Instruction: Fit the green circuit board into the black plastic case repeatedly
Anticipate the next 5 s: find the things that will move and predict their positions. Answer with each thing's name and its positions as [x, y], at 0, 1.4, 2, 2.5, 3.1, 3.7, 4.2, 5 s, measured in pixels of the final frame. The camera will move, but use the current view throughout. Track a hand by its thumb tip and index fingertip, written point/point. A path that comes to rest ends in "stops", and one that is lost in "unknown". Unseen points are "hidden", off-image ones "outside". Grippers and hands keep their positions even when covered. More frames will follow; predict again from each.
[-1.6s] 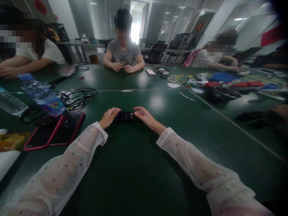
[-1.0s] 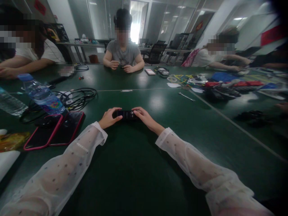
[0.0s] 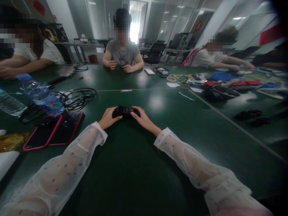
black plastic case: [126, 112] [149, 102] [142, 100] [134, 104] [128, 109] [125, 114] stops
left hand: [122, 116]/[119, 108] [110, 115]/[117, 106] [110, 116]/[118, 108] [111, 116]/[118, 108] [112, 115]/[117, 107] [115, 108]/[118, 107] [118, 109]/[119, 108] [120, 112]/[120, 109]
right hand: [132, 114]/[132, 108] [149, 106]/[155, 101] [143, 108]/[149, 99] [136, 112]/[141, 102] [132, 116]/[133, 105] [131, 120]/[129, 111] [131, 116]/[131, 110] [133, 114]/[133, 110]

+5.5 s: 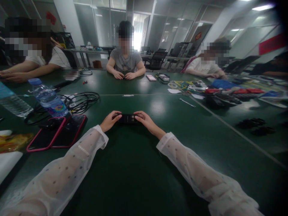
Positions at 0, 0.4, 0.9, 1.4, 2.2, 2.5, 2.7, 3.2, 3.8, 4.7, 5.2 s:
black plastic case: [128, 119] [128, 118] [129, 118] [126, 117] [126, 117] [127, 117] [127, 117] [127, 118] [159, 105] [147, 108] [146, 108]
left hand: [121, 115]/[121, 113] [121, 114]/[121, 113] [120, 115]/[121, 114] [124, 122]/[121, 112] [123, 120]/[120, 112] [123, 119]/[120, 112] [122, 118]/[120, 113] [124, 123]/[121, 113] [123, 121]/[120, 114] stops
right hand: [136, 117]/[135, 114] [137, 117]/[136, 114] [136, 116]/[135, 114] [136, 117]/[135, 115] [135, 117]/[134, 115] [136, 116]/[134, 116] [135, 116]/[134, 117] [131, 126]/[131, 116] [157, 107]/[162, 106] [148, 114]/[151, 104] [147, 114]/[150, 104]

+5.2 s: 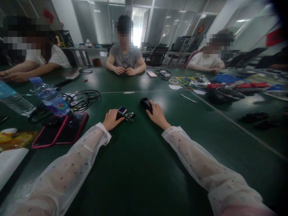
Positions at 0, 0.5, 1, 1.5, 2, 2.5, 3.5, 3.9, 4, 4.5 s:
black plastic case: [147, 105] [147, 105] [146, 105] [128, 109] [127, 112] [126, 115] stops
left hand: [124, 117]/[120, 111] [123, 117]/[120, 111] [123, 117]/[121, 111] [123, 117]/[121, 111] [123, 117]/[116, 104] [117, 109]/[119, 108] [120, 110]/[122, 109] [123, 116]/[122, 108] [124, 119]/[122, 108] [125, 120]/[122, 109]
right hand: [148, 110]/[151, 101] [148, 110]/[150, 101] [149, 109]/[149, 101] [134, 117]/[133, 105] [132, 119]/[129, 109] [132, 122]/[127, 112] [132, 118]/[131, 112] [133, 116]/[132, 113] stops

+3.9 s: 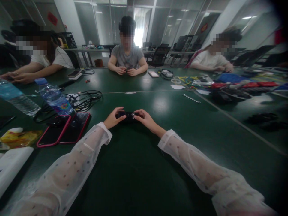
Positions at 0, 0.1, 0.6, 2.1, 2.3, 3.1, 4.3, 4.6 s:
black plastic case: [127, 116] [128, 116] [128, 115] [132, 111] [149, 100] [158, 102] [156, 104] [156, 104]
right hand: [135, 117]/[134, 113] [135, 117]/[135, 113] [136, 115]/[136, 112] [136, 118]/[136, 105] [150, 107]/[155, 97] [159, 105]/[164, 100] [156, 108]/[161, 102] [156, 108]/[160, 102]

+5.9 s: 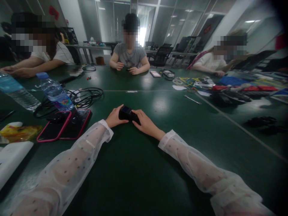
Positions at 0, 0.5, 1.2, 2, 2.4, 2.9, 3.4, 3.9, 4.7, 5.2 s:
black plastic case: [129, 114] [129, 117] [130, 116] [131, 115] [129, 115] [130, 112] [132, 112] [130, 112] [154, 102] [151, 104]
left hand: [128, 121]/[124, 105] [123, 109]/[126, 108] [124, 109]/[126, 109] [124, 109]/[126, 109] [128, 120]/[126, 106] [126, 117]/[125, 106] stops
right hand: [134, 122]/[131, 111] [135, 123]/[129, 114] [137, 115]/[136, 110] [138, 114]/[136, 112] [138, 114]/[136, 112] [139, 112]/[138, 111] [136, 117]/[137, 107] [135, 121]/[133, 109] [155, 108]/[159, 100] [153, 110]/[155, 102]

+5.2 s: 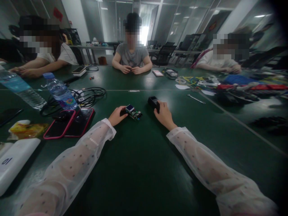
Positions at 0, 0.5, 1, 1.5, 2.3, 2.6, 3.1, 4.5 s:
black plastic case: [154, 103] [155, 104] [155, 103] [154, 104] [131, 110] [132, 113] [132, 115] [135, 114]
left hand: [127, 115]/[128, 108] [127, 115]/[128, 108] [127, 115]/[127, 108] [127, 115]/[128, 108] [123, 112]/[126, 106] [123, 107]/[126, 105] [125, 108]/[128, 109] [129, 116]/[129, 109]
right hand: [156, 109]/[158, 101] [156, 109]/[159, 101] [156, 109]/[160, 101] [155, 110]/[157, 102] [136, 120]/[134, 108] [136, 121]/[133, 110] [135, 121]/[135, 111] [144, 112]/[144, 107]

